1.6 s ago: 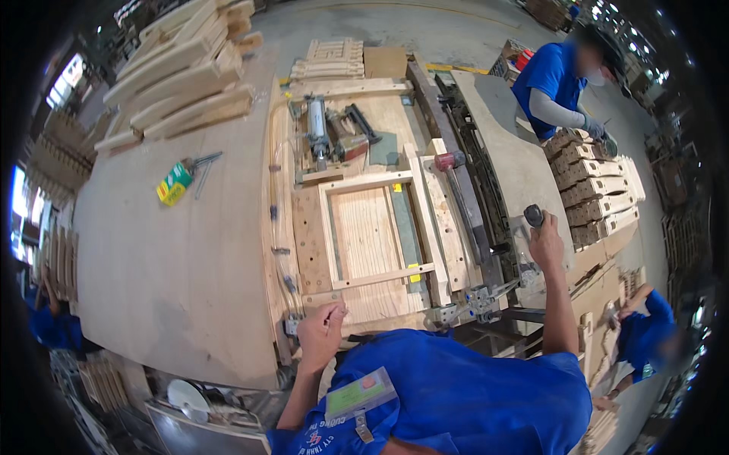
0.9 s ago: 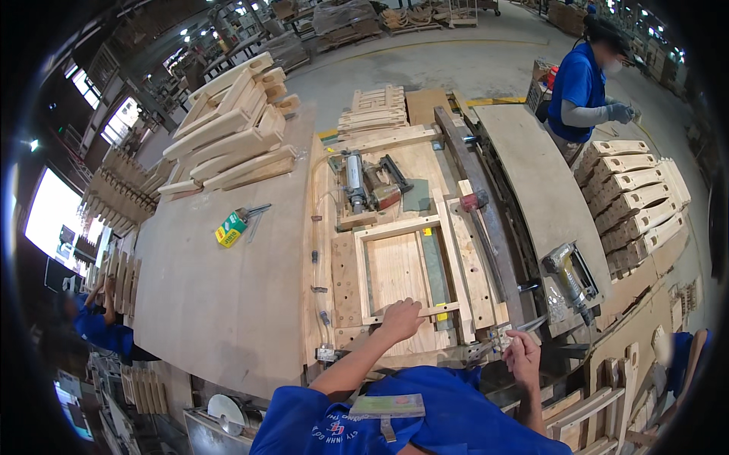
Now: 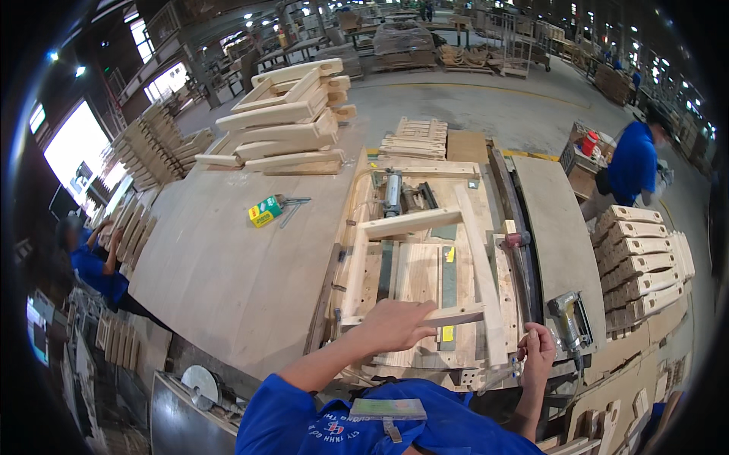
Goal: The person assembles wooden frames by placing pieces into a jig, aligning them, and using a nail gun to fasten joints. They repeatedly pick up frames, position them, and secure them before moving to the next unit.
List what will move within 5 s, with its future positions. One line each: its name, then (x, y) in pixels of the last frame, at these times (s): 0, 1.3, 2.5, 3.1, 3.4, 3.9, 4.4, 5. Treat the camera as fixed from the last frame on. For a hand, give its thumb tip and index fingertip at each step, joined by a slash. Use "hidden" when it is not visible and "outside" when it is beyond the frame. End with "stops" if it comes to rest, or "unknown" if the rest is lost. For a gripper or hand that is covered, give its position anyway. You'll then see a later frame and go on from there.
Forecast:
wooden frame: (421, 273) (159, 287) stops
wooden frame: hidden hidden outside (610, 382) (495, 322) (432, 283) (424, 287) (420, 285)
left hand: (434, 332)/(428, 312) (301, 278)/(297, 271) (466, 377)/(466, 372) (513, 405)/(518, 398) (485, 383)/(496, 362) (436, 336)/(434, 327) (422, 338)/(418, 331) (392, 341)/(392, 328)
right hand: (532, 331)/(526, 327) (467, 380)/(466, 376) outside (660, 393)/(677, 380) (590, 286)/(611, 265) (487, 268)/(500, 255) (466, 284)/(479, 275) (424, 343)/(427, 327)

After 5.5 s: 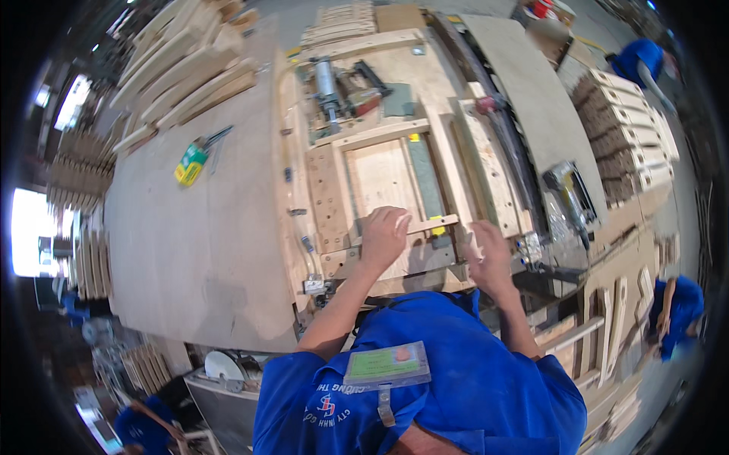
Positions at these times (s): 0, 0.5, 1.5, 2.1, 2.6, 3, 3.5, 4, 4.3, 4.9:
red-headed mallet: (496, 117) (496, 117) (478, 125) (523, 148) (468, 207) (472, 232) (440, 10) (372, 71) hidden hidden
left hand: (407, 219)/(404, 212) (402, 203)/(397, 202) (409, 205)/(406, 206) (412, 205)/(408, 206) (415, 209)/(411, 211) (419, 205)/(416, 208) (416, 205)/(411, 206) (418, 216)/(415, 216) (424, 203)/(420, 203) (422, 197)/(416, 199)
right hand: (468, 248)/(475, 226) (500, 196)/(519, 174) (479, 150)/(483, 151) (530, 224)/(518, 215) (482, 261)/(484, 265) (481, 274)/(485, 276) (410, 87)/(386, 89) (396, 129)/(402, 131) (482, 123)/(492, 125) (509, 138)/(515, 125)

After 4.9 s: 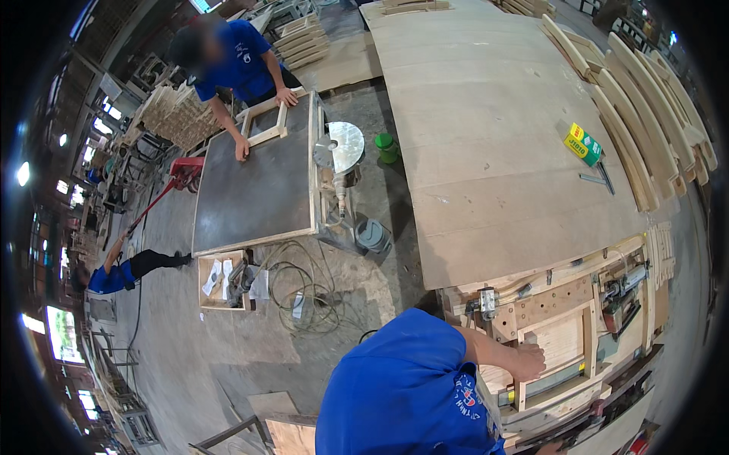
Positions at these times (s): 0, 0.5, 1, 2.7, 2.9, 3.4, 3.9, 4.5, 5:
grey and yellow nail gun: hidden hidden outside (584, 401) (584, 399) (593, 367) (595, 322) (572, 351) (536, 347)
left hand: (538, 379)/(534, 370) (535, 380)/(531, 372) (513, 408)/(513, 404) (561, 400)/(553, 395) (562, 400)/(553, 395) (578, 376)/(569, 374) (583, 339)/(578, 343) (552, 367)/(552, 372) (522, 372)/(521, 378)
right hand: (565, 439)/(572, 442) (542, 432)/(552, 436) outside (588, 390)/(586, 395) (589, 388)/(587, 393) (591, 364)/(592, 366) (591, 328)/(602, 313) (566, 358)/(576, 345) (527, 360)/(537, 345)

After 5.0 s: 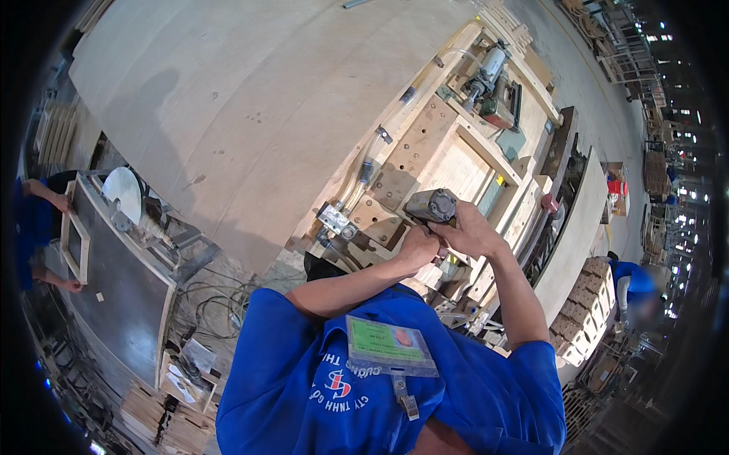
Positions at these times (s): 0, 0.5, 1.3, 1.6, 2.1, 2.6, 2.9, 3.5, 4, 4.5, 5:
wooden frame: (467, 188) (467, 188) (467, 188) (467, 188) (467, 188) (467, 188) (467, 188) (468, 195) (517, 184) (254, 91) (164, 51)
grey and yellow nail gun: (433, 210) (443, 214) (545, 308) (542, 311) stops
left hand: (442, 234)/(447, 240) (443, 237)/(447, 246) (444, 157)/(437, 143) (451, 194)/(446, 179) (445, 244)/(442, 232) (350, 221)/(342, 219) (358, 241)/(355, 237) (420, 247)/(429, 231) (485, 270)/(487, 255) (313, 157)/(288, 145) (188, 71)/(176, 73)
right hand: (434, 230)/(432, 206) (442, 229)/(445, 210) (543, 308)/(559, 303) (532, 310)/(550, 305) (472, 333)/(471, 325) (488, 317)/(486, 312) (493, 277)/(491, 272) (472, 231)/(485, 230) (553, 244)/(566, 227) (514, 242)/(515, 221) (493, 265)/(495, 249)

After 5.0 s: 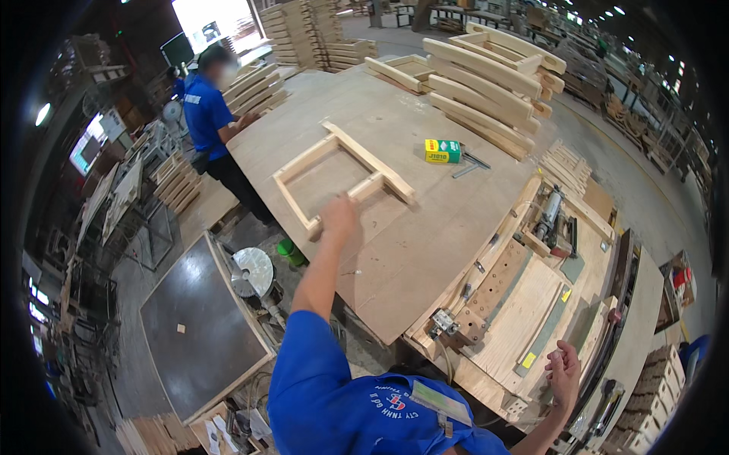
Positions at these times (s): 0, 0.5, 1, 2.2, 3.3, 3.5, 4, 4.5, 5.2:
wooden frame: (339, 180) (331, 162) stops
wooden frame: outside outside outside outside (526, 309) (526, 311) (536, 311) (536, 311) (529, 313)
left hand: (349, 200)/(338, 198) (411, 219)/(407, 207) (524, 340)/(524, 333) (554, 397)/(560, 393) (508, 344)/(505, 337) (504, 348)/(504, 340) (489, 335)/(494, 326) (525, 339)/(526, 333) (527, 332)/(523, 330)
right hand: (554, 350)/(557, 342) (508, 405)/(517, 394) outside unknown

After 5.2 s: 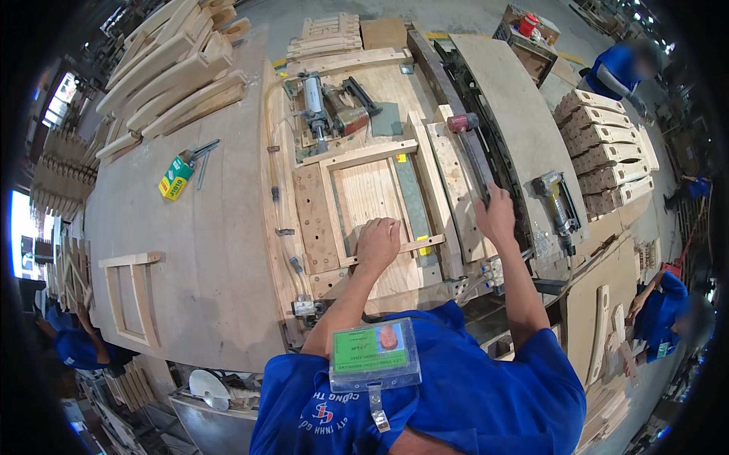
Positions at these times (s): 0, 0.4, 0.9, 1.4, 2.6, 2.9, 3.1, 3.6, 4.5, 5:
red-headed mallet: (468, 136) (468, 138) (573, 276) (578, 54) (470, 145) (461, 148) stops
grey and yellow nail gun: (557, 204) (557, 204) (557, 204) (557, 204) (557, 204) (557, 204) (557, 204) (555, 200) (466, 249) (456, 200)
left hand: (397, 223)/(393, 223) (397, 222)/(393, 223) (400, 223)/(396, 225) (398, 222)/(393, 226) (396, 226)/(391, 227) (394, 226)/(389, 227) (395, 229)/(390, 229) (396, 234)/(394, 232) (463, 262)/(455, 270) (449, 215)/(441, 224)
right hand: (478, 201)/(492, 182) (469, 176)/(472, 173) (506, 291)/(501, 282) (489, 143)/(463, 145) (476, 185)/(482, 191) (471, 195)/(480, 186) (524, 216)/(534, 201) (552, 207)/(561, 194) (456, 251)/(461, 252) (446, 195)/(449, 197)

